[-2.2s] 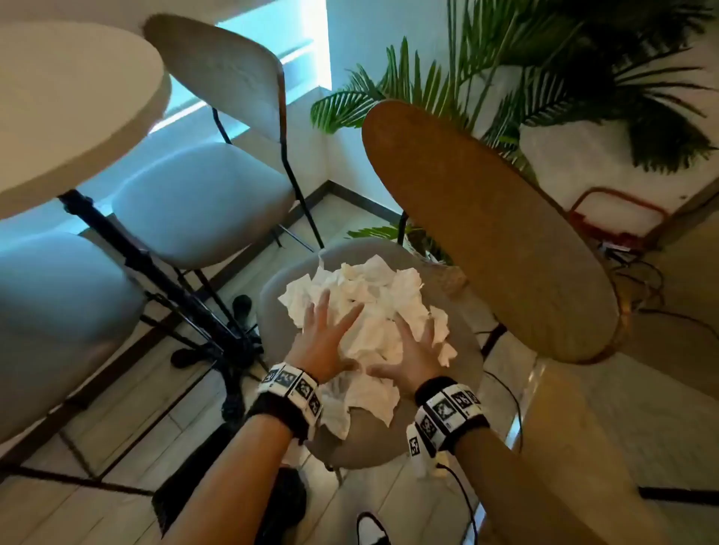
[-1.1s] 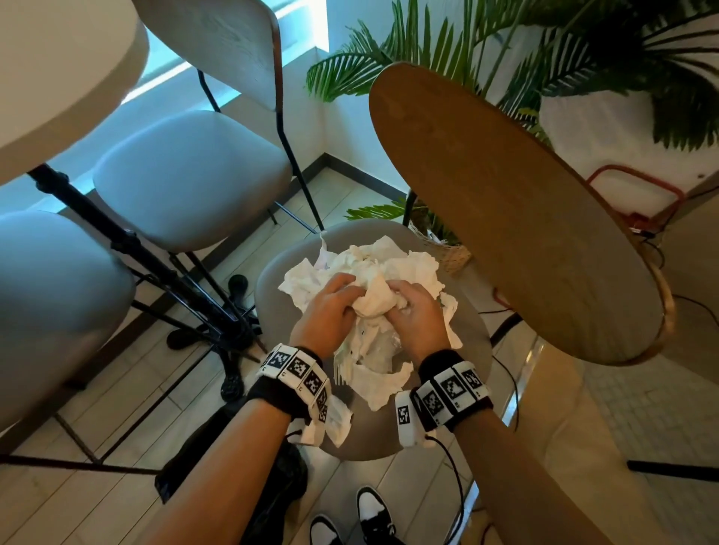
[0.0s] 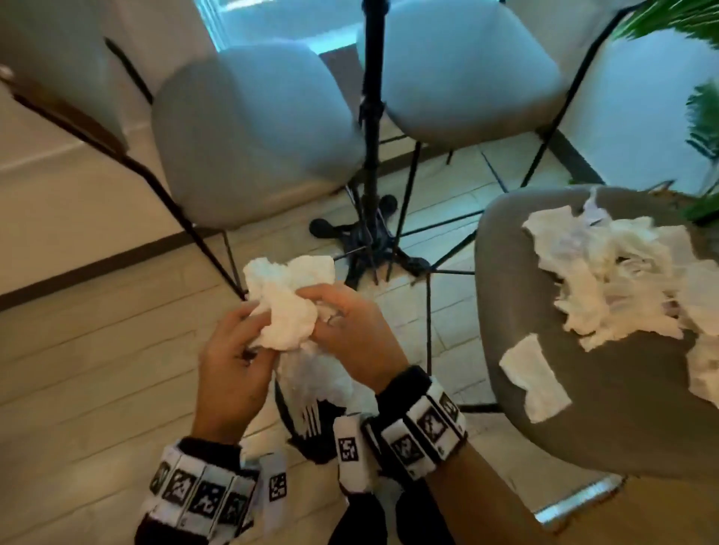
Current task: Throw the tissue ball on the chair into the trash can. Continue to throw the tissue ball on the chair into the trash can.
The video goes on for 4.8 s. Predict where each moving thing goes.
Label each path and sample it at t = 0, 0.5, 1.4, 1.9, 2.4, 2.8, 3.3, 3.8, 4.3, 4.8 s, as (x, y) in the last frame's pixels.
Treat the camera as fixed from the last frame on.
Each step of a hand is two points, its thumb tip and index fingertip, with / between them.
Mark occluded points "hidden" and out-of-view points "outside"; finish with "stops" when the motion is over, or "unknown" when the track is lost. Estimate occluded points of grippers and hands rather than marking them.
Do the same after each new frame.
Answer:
crumpled white tissue bunch with plastic fork: (294, 323) (293, 381) (277, 390) (277, 390) hidden hidden hidden hidden hidden hidden
crumpled white tissue bunch: (616, 301) (616, 301) (616, 301) (616, 301) (634, 324) (643, 329) (590, 336) (560, 342) (577, 342) (591, 291)
left hand: (289, 334)/(287, 311) (284, 386)/(289, 379) unknown
right hand: (301, 322)/(293, 296) (294, 378)/(290, 369) (285, 435)/(275, 429) (509, 373)/(509, 360) (615, 359)/(609, 352) (598, 355)/(600, 347) (582, 361)/(589, 333) (554, 357)/(566, 328) (566, 349)/(569, 318) (595, 312)/(606, 251)

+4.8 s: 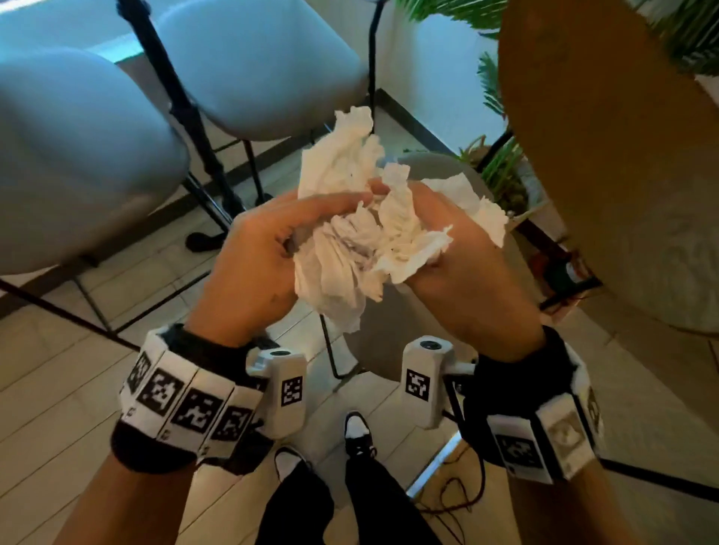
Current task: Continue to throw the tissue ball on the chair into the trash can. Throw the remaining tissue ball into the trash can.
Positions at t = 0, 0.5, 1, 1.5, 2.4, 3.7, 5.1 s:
crumpled white tissue bunch: (359, 230) (193, 378) (234, 414) (234, 414) (234, 414) hidden hidden
crumpled white tissue bunch with striped scrap: (466, 202) (466, 202) (466, 202) (466, 202) (449, 204) (390, 247) (211, 421)
left hand: (364, 258)/(361, 197) (166, 402)/(171, 378) (216, 427)/(212, 399) (231, 353)/(230, 316) (386, 259)/(390, 196) (373, 257)/(372, 257) (218, 480)/(214, 467)
right hand: (365, 249)/(373, 189) (181, 394)/(173, 376) (233, 414)/(225, 394) (243, 346)/(230, 327) (411, 289)/(432, 219) (380, 257)/(376, 255) (256, 437)/(253, 429)

